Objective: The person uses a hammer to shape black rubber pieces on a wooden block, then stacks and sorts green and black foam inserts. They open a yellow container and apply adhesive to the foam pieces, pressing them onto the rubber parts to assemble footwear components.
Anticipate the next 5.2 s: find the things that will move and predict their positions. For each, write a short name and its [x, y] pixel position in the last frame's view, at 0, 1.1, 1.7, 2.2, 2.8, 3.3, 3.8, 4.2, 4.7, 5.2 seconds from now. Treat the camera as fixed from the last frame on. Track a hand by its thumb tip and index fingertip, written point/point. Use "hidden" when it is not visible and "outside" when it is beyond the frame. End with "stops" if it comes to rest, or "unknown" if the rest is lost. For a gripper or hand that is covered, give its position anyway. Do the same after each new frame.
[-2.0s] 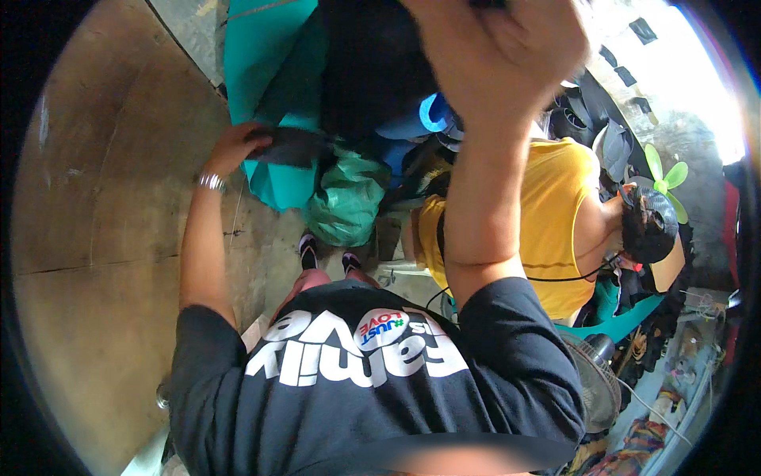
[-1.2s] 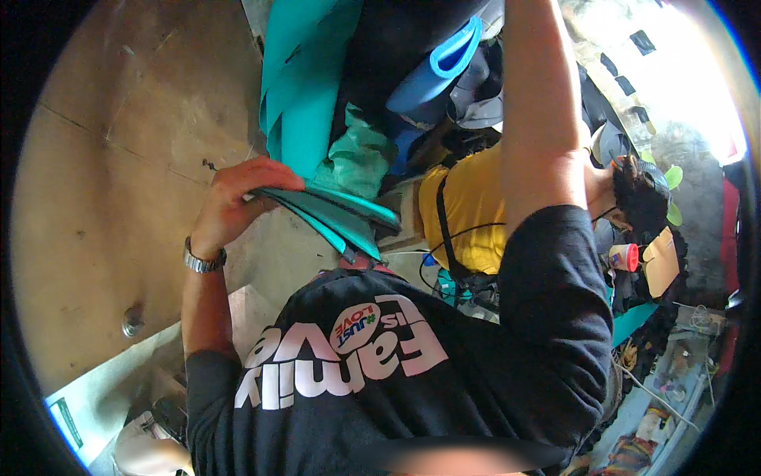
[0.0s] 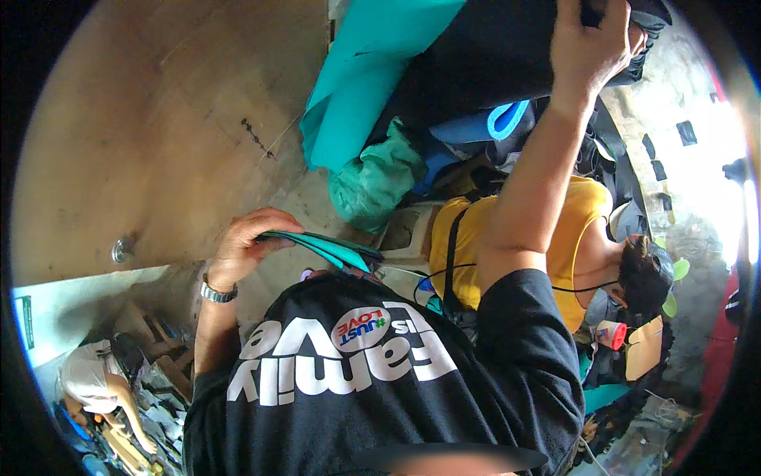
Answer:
large black material roll: [493, 57] [505, 34] [483, 57] [440, 73] hidden hidden hidden hidden hidden hidden
small bunch of black and teal shoe uppers: [327, 249] [273, 286] [284, 228] [211, 257] [255, 446] outside outside outside outside outside
left hand: [290, 248]/[298, 231] [248, 300]/[243, 289] [259, 252]/[256, 250] [197, 306]/[195, 292] [277, 468]/[269, 467] outside outside outside outside outside
right hand: outside outside outside outside [283, 358]/[284, 359] [257, 395]/[255, 387] [285, 437]/[282, 429] [348, 470]/[345, 465] outside outside

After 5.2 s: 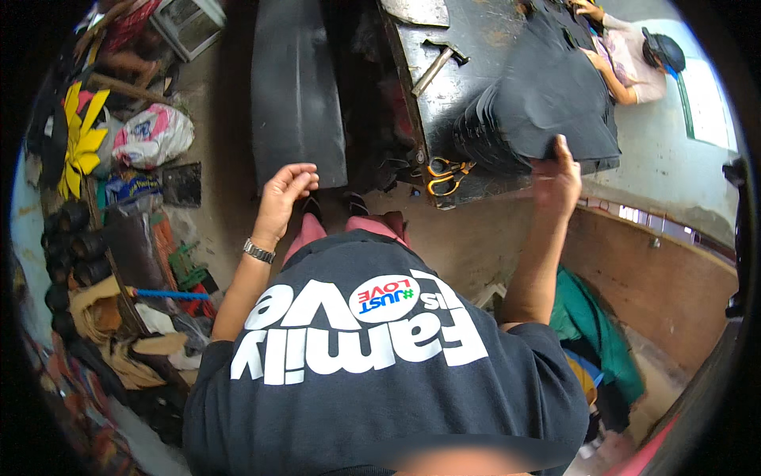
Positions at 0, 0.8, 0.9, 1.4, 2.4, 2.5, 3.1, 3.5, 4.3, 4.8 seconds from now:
small bunch of black and teal shoe uppers: [553, 101] [541, 125] [540, 123] [541, 122] [541, 117] [543, 119] [543, 119] [543, 119] [543, 119] hidden
left hand: [304, 178]/[311, 171] [314, 182]/[314, 174] [314, 177]/[313, 162] [310, 176]/[308, 135] [307, 169]/[304, 137] [313, 162]/[307, 139] [349, 92]/[335, 88] [329, 62]/[326, 67] outside [545, 64]/[555, 72]
right hand: [556, 139]/[552, 135] [546, 148]/[539, 171] [546, 149]/[539, 173] [543, 155]/[539, 188] [539, 153]/[547, 162] [528, 157]/[534, 162] [402, 208]/[393, 207] [369, 166]/[359, 169] [295, 143]/[288, 145] [431, 123]/[420, 125]

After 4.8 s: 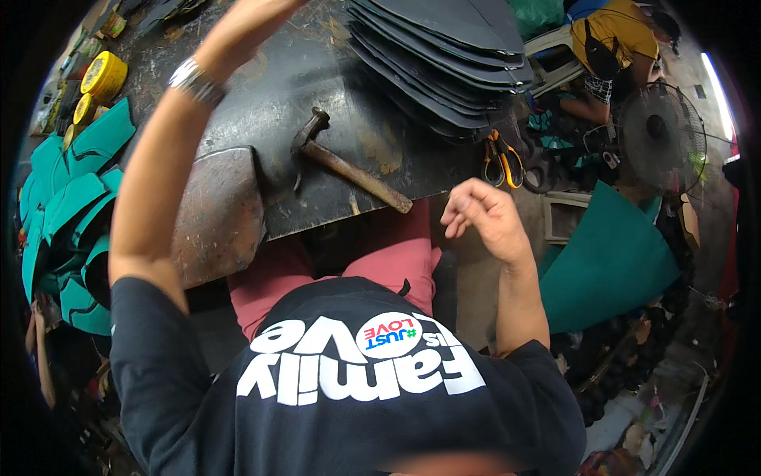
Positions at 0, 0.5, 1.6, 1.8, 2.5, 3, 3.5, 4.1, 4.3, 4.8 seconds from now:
yellow glue jar: [105, 76] [105, 76] [105, 76] [109, 78] [178, 125] [192, 116] [189, 108] [212, 106] [219, 101] [199, 118]
yellow jar lid: [95, 71] [95, 71] [105, 67] [108, 69] [166, 114] [177, 115] [177, 102] [219, 60] [270, 45] [256, 81]
left hand: outside [270, 75]/[275, 56] [209, 235]/[209, 227] [215, 241]/[215, 233] [210, 148]/[153, 109] [238, 125]/[189, 81] [230, 120]/[195, 92] [240, 128]/[202, 94] [243, 125]/[208, 91] [143, 215]/[127, 191]
right hand: [457, 197]/[450, 208] [409, 176]/[403, 183] [114, 73]/[100, 49] [118, 79]/[102, 60] [188, 124]/[180, 67] [186, 118]/[184, 67] [175, 126]/[173, 82] [247, 9]/[239, 15] outside/[298, 5] [307, 35]/[332, 8]

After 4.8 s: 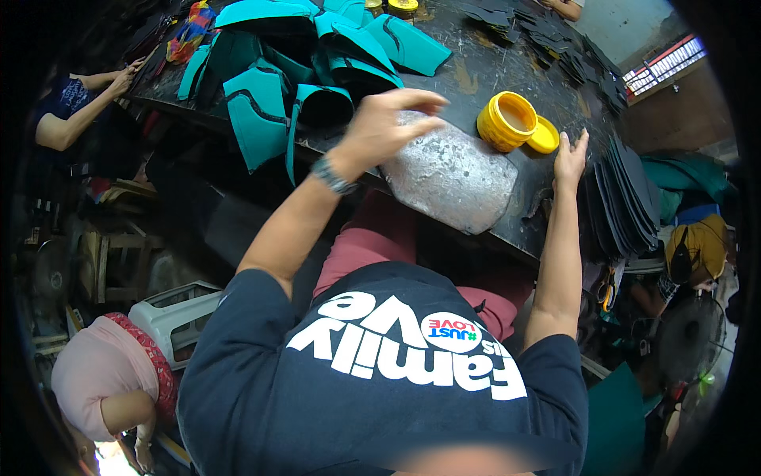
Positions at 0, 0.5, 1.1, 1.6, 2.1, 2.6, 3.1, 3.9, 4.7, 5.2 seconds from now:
tall stack of black shoe uppers: [621, 200] [621, 200] [621, 200] [621, 200] [621, 200] [621, 200] [621, 200] [621, 200] [623, 206] [642, 195]
yellow jar lid: [542, 134] [542, 134] [542, 134] [552, 146] [559, 157] stops
left hand: [435, 126]/[436, 99] [425, 155]/[433, 143] [478, 220]/[485, 212] [454, 208]/[460, 199] [441, 195]/[446, 187] [426, 170]/[430, 165] [424, 169]/[427, 162] [556, 186]/[557, 188] [613, 183]/[584, 189] [623, 192]/[597, 167]
right hand: [562, 134]/[580, 130] [618, 206]/[621, 205] [581, 173]/[584, 164] [540, 160]/[543, 158] [529, 127]/[532, 121] [507, 109]/[518, 119] [529, 113]/[524, 99] [654, 193]/[677, 206] [644, 232]/[644, 238] [665, 242]/[672, 245]

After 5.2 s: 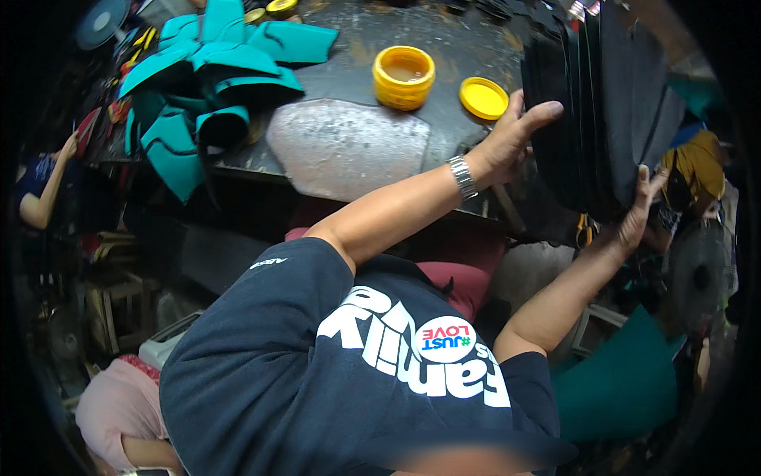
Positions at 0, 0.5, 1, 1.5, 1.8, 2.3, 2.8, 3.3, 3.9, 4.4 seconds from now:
tall stack of black shoe uppers: [594, 113] [264, 79] [250, 67] [251, 78] stops
teal and black shoe upper with white strip: hidden hidden [214, 45] [208, 51] [207, 54] [350, 90] [349, 163] [355, 165] [355, 167] [358, 159]
left hand: [554, 110]/[531, 95] [220, 101]/[247, 80] [224, 90]/[243, 84] [256, 152]/[259, 136] [312, 156]/[332, 148] [307, 157]/[327, 138] [317, 179]/[310, 146] [319, 186]/[311, 149] [319, 194]/[315, 163] [318, 177]/[317, 148]
right hand: [639, 162]/[655, 167] [276, 69]/[383, 13] [236, 51]/outside [218, 75]/[204, 26] [228, 47]/[206, 3] [372, 142]/[459, 80] [373, 150]/[369, 128] [343, 150]/[354, 114] [349, 174]/[341, 158] [355, 159]/[365, 121]

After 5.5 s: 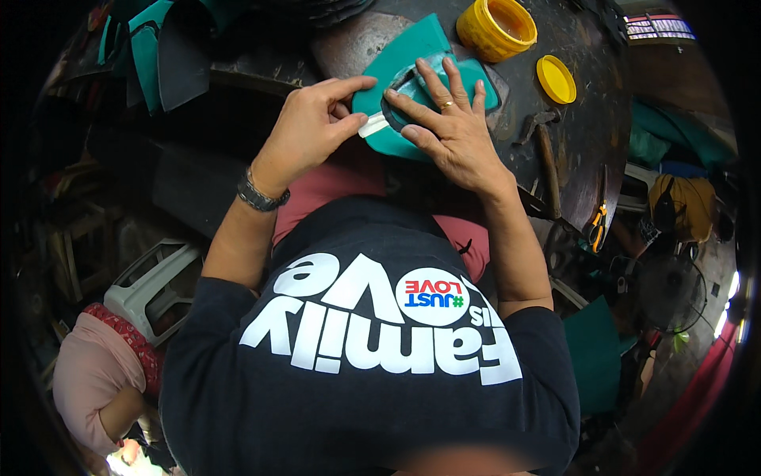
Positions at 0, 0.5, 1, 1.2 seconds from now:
teal and black shoe upper with white strip: [422, 93] [423, 99] [408, 99] [406, 102]
left hand: [360, 116]/[371, 80] [364, 124]/[367, 81] [342, 90]/[355, 59] [341, 88]/[349, 55]
right hand: [403, 131]/[395, 93] [380, 135]/[392, 86] [386, 109]/[382, 62] [384, 119]/[370, 82]

